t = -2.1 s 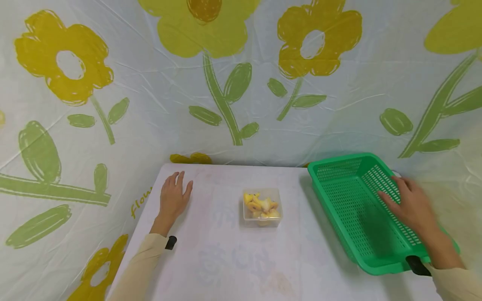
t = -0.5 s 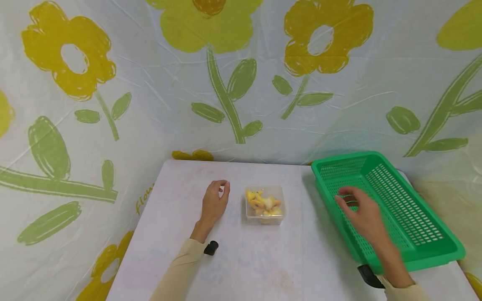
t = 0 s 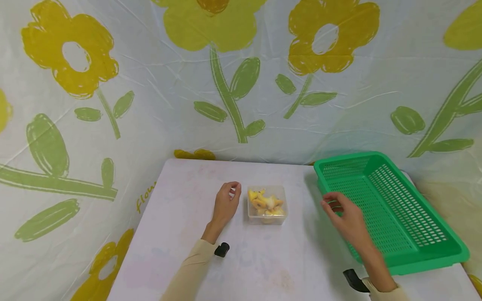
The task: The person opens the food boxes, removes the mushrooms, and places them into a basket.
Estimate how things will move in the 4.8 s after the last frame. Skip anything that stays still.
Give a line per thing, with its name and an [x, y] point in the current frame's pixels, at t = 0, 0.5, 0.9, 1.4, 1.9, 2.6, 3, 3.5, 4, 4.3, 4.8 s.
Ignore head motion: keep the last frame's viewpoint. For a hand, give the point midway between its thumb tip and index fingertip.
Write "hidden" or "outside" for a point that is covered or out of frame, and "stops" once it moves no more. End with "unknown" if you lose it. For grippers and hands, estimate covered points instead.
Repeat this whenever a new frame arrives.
left hand: [248, 185] [255, 188] [257, 189] [263, 192] [266, 204] stops
right hand: [330, 201] [310, 209] [295, 216] [294, 215] [285, 216] [279, 214] stops

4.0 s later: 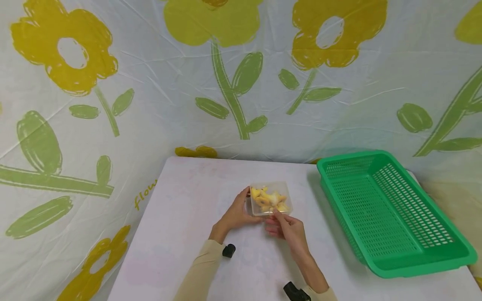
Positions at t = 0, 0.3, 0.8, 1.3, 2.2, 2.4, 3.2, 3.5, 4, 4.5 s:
left hand: [266, 203] [266, 203] [266, 202] [267, 203] [259, 187] [259, 188] [260, 190] stops
right hand: [280, 213] [280, 213] [280, 213] [281, 210] [296, 192] [296, 189] [296, 174] [296, 171] [294, 162] [292, 165]

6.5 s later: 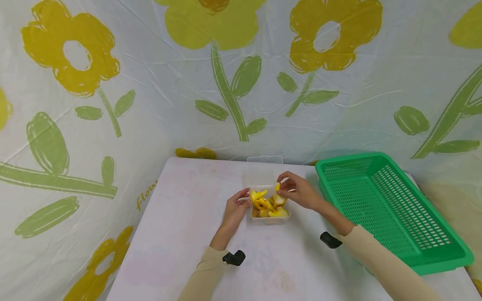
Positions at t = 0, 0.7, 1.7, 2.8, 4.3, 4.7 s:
pale yellow and white mushroom: [279, 196] [311, 182] [338, 180] [336, 193] stops
right hand: [286, 188] [321, 176] [346, 174] [345, 183] [295, 184] [276, 189]

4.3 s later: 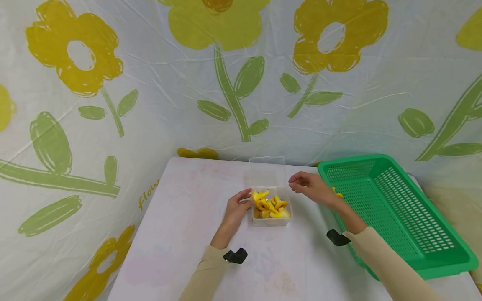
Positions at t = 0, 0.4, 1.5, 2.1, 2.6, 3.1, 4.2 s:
yellow trumpet mushroom: [260, 196] [260, 196] [262, 191] [287, 177] [315, 171] [340, 171] [342, 187]
right hand: [298, 185] [279, 190] [274, 192] [301, 179] [329, 173] [352, 173] [357, 189]

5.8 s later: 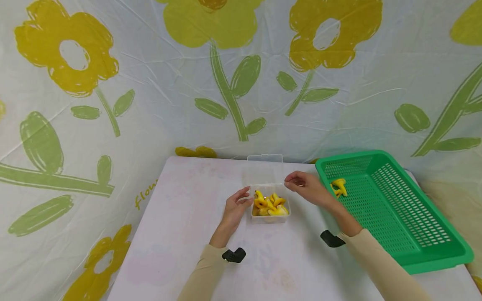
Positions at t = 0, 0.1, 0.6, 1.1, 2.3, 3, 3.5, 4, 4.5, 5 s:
orange-yellow mushroom with dark cap center: [260, 201] [260, 201] [260, 201] [261, 200] [310, 174] [346, 173] [352, 181] [350, 187] [355, 190] [355, 190]
right hand: [294, 184] [289, 186] [271, 198] [271, 197] [325, 175] [360, 174] [364, 181] [361, 187] [361, 182] [347, 180]

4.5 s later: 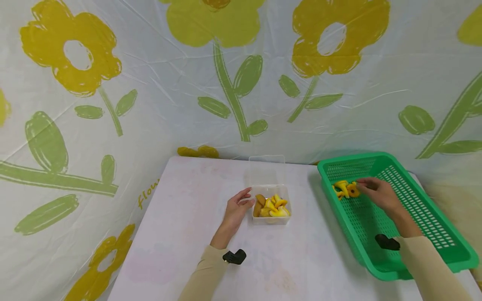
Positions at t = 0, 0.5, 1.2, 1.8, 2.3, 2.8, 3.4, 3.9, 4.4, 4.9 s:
large yellow thick-stemmed mushroom: [277, 212] [277, 212] [277, 212] [277, 212] [277, 212] [267, 211] [263, 207] [273, 198] [299, 190] [332, 184]
right hand: [364, 184] [350, 182] [320, 183] [292, 194] [279, 207] [270, 211] [274, 201] [285, 189] [313, 181] [346, 176]

